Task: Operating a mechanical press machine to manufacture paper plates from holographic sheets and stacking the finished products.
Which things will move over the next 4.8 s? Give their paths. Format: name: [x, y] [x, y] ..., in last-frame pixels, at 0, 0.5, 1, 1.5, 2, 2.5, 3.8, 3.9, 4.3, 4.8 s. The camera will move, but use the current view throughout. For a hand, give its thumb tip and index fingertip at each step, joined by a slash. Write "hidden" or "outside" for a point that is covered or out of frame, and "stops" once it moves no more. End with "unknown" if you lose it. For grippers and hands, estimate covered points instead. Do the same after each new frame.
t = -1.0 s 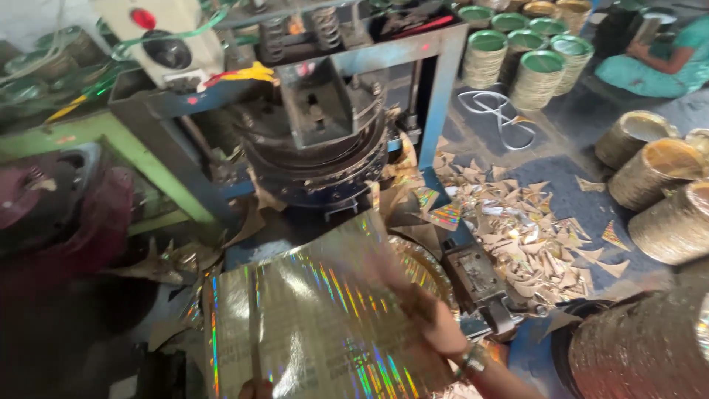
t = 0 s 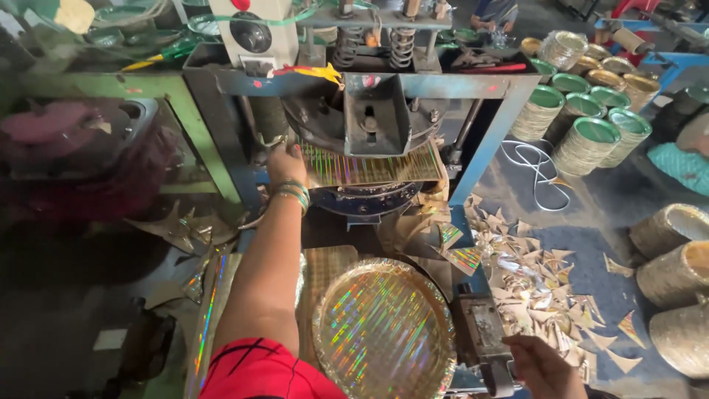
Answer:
holographic gold paper plate: [383, 330] [383, 330] [383, 330] [416, 347] outside outside hidden hidden hidden hidden
metal press control lever: [516, 371] [518, 376] [520, 381] hidden hidden hidden [539, 383] stops
bunch of paper offcuts: hidden hidden hidden hidden [430, 329] [430, 329] [405, 309] [402, 304] [402, 269] [396, 213]
left hand: [295, 146]/[290, 148] [284, 129]/[278, 132] [317, 273]/[310, 273] [383, 336]/[379, 315] outside outside [314, 259]/[307, 243] [311, 258]/[305, 244] [305, 255]/[299, 239] [291, 258]/[295, 241]

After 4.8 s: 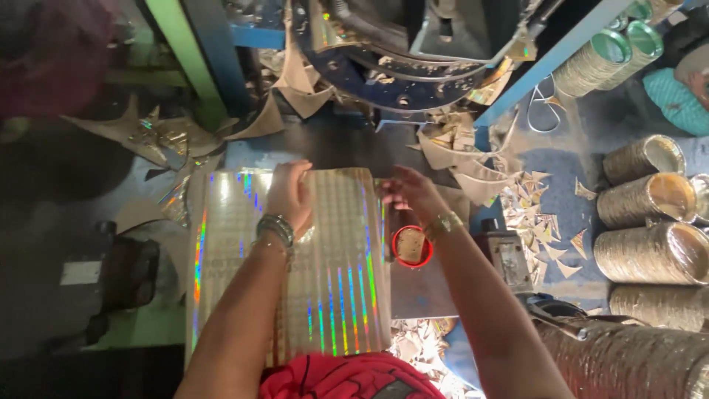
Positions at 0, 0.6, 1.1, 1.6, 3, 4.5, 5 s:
holographic gold sheet: [297, 266] [292, 265] [288, 265] [292, 265] [290, 268] [293, 266] [295, 233]
metal press control lever: [559, 323] [559, 323] [559, 323] [559, 323] [559, 323] [559, 323] [567, 342]
left hand: [302, 186]/[308, 166] [295, 187]/[304, 169] [291, 186]/[296, 174] [285, 186]/[288, 176] [293, 187]/[293, 192] [306, 189]/[307, 173] [307, 190]/[308, 171]
right hand: [406, 176]/[399, 173] [419, 274]/[419, 259] [347, 224]/[345, 202] [359, 200]/[354, 186] [355, 193]/[358, 181] [564, 301]/[564, 289] [563, 356]/[557, 343]

